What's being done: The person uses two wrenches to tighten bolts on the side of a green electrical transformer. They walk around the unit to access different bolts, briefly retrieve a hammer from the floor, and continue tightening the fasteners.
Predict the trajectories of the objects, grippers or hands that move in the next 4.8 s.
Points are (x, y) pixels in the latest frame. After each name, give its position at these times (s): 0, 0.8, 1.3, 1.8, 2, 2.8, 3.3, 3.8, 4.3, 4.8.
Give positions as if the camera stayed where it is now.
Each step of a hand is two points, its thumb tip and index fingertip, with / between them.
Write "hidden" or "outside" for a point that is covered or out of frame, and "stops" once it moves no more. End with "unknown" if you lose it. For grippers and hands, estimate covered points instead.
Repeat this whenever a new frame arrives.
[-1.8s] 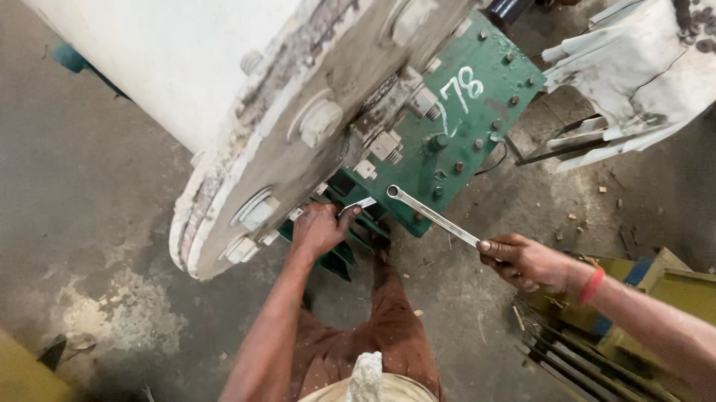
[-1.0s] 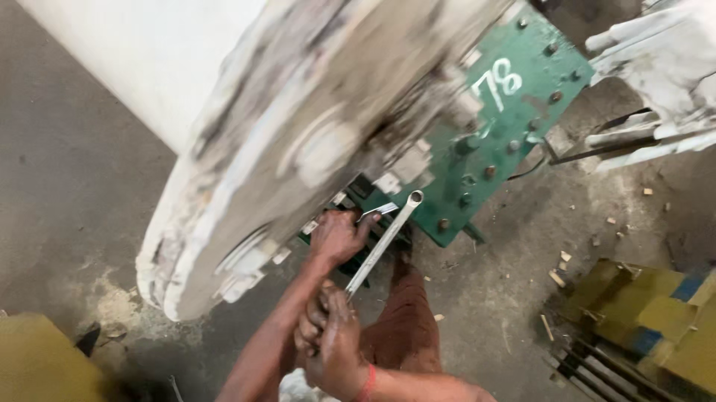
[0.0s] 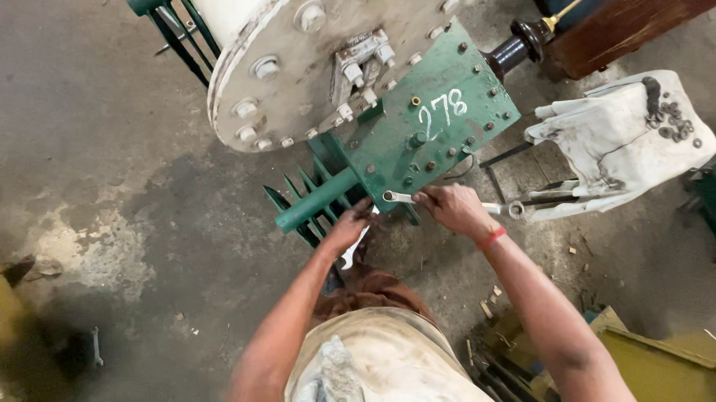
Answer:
long steel ring wrench: (452, 203) (456, 198) (431, 245) (434, 238) (441, 233) (454, 180) (426, 228) (437, 231) (436, 156) (453, 193)
steel open-ended wrench: (359, 237) (359, 230) (379, 251) (387, 244) (384, 248) (363, 233) (381, 238) (371, 237) (345, 213) (366, 227)
left hand: (376, 213)/(377, 193) (379, 202)/(385, 195) (383, 218)/(385, 204) (380, 214)/(381, 196) (379, 218)/(384, 207) (372, 212)/(379, 196) (384, 217)/(384, 193) (377, 217)/(385, 195) (362, 201)/(371, 197) (372, 212)/(378, 193)
right hand: (415, 195)/(423, 198) (419, 195)/(427, 195) (414, 223)/(414, 235) (414, 207)/(416, 209) (420, 214)/(424, 222) (416, 186)/(429, 188) (410, 209)/(411, 216) (410, 202)/(413, 206) (410, 175)/(420, 173) (414, 192)/(425, 196)

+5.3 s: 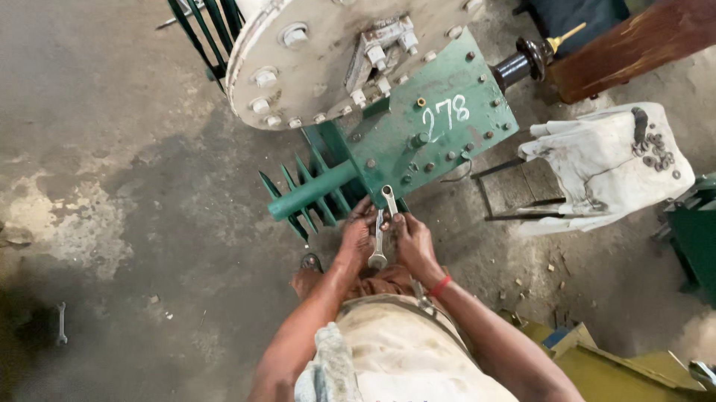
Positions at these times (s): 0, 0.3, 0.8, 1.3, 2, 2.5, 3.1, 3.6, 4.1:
long steel ring wrench: (403, 242) (451, 183) (418, 236) (433, 229) (430, 236) (436, 161) (443, 175) (419, 241) (393, 245)
steel open-ended wrench: (379, 236) (360, 237) (379, 238) (357, 234) (368, 239) (350, 226) (364, 244) stops
left hand: (375, 215)/(374, 195) (368, 220)/(376, 198) (378, 218)/(377, 197) (368, 214)/(373, 197) (374, 216)/(377, 194) (365, 214)/(372, 204) (374, 203)/(377, 203) (380, 195)/(381, 198) (375, 196)/(375, 200)
right hand: (405, 220)/(402, 229) (416, 187)/(425, 188) (408, 214)/(406, 225) (398, 201)/(403, 205) (402, 201)/(401, 204) (407, 180)/(416, 178) (408, 184)/(419, 184) (397, 218)/(401, 227) (399, 227)/(394, 229)

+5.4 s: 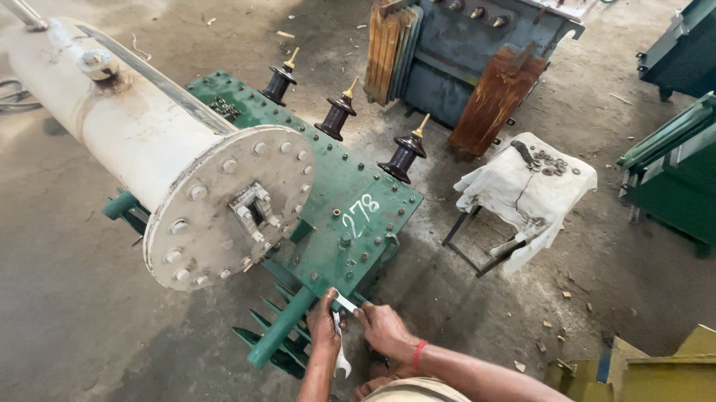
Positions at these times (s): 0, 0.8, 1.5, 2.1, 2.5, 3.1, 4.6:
long steel ring wrench: (373, 322) (379, 265) (374, 276) (376, 326) (383, 313) (372, 268) (364, 333)
right hand: (355, 311)/(363, 317) (350, 288)/(367, 279) (348, 293)/(369, 287) (352, 313)/(358, 316) (349, 301)/(360, 305) (346, 286)/(366, 278) (361, 318)/(365, 323)

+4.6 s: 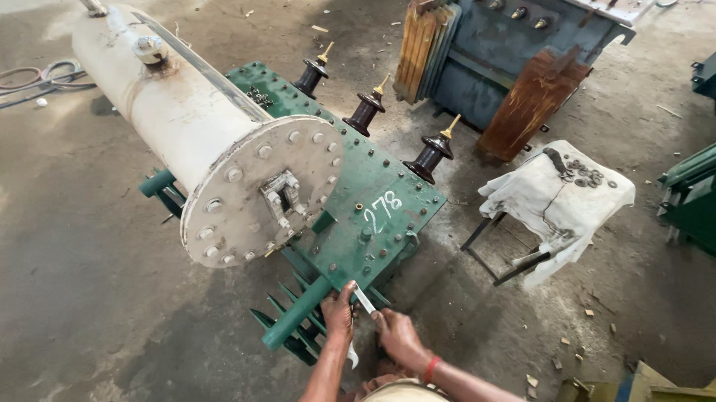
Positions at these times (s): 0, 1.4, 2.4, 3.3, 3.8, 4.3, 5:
long steel ring wrench: (380, 323) (405, 270) (406, 277) (408, 266) (398, 324) (401, 260) (408, 286)
steel open-ended wrench: (350, 337) (353, 337) (351, 346) (347, 334) (355, 323) (343, 327) (346, 340)
right hand: (379, 308)/(381, 314) (387, 278)/(402, 276) (383, 283)/(395, 279) (419, 270)/(432, 260) (415, 340)/(426, 338) (409, 267)/(416, 248) (415, 291)/(431, 286)

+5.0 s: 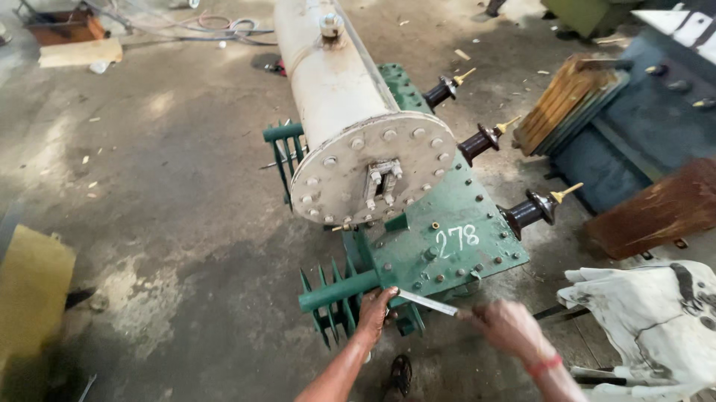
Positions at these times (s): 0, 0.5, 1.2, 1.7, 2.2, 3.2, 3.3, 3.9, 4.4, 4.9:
long steel ring wrench: (454, 312) (455, 291) (478, 351) (455, 282) (458, 287) (417, 358) (399, 362) (371, 341) (346, 312) (352, 321)
steel open-ended wrench: (374, 332) (372, 320) (375, 326) (378, 320) (380, 316) (348, 333) (357, 327) (374, 307) (368, 292) (309, 295)
left hand: (393, 291)/(398, 294) (395, 284)/(394, 285) (378, 279)/(392, 289) (395, 289)/(394, 289) (399, 284)/(396, 284) (366, 311)/(367, 318) (372, 306)/(375, 310) (387, 296)/(386, 295) (379, 294)/(387, 285) (321, 294)/(312, 302)
right hand: (461, 318)/(478, 324) (463, 299)/(477, 291) (491, 365)/(491, 382) (460, 285)/(475, 285) (466, 294)/(484, 288) (416, 375)/(414, 401) (398, 372)/(399, 399) (360, 339)/(348, 360) (323, 315)/(317, 321) (324, 319)/(324, 333)

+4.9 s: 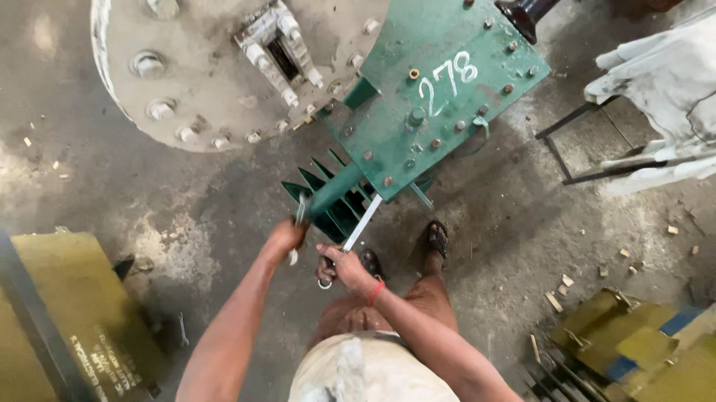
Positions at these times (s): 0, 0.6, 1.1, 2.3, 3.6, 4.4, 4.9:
long steel ring wrench: (351, 240) (350, 241) (355, 249) (410, 265) (482, 116) (469, 143) (454, 127)
steel open-ended wrench: (298, 228) (361, 219) (376, 220) (361, 239) (414, 234) (413, 225) (426, 221)
left hand: (309, 222)/(305, 233) (356, 216)/(354, 230) (379, 217)/(370, 225) (370, 231)/(358, 234) (401, 208)/(392, 204) (405, 201)/(405, 193) (407, 194)/(400, 188)
right hand: (320, 249)/(325, 263) (331, 248)/(322, 259) (332, 250)/(332, 257) (403, 257)/(412, 279) (471, 124)/(479, 116) (442, 155)/(453, 149) (430, 139)/(437, 132)

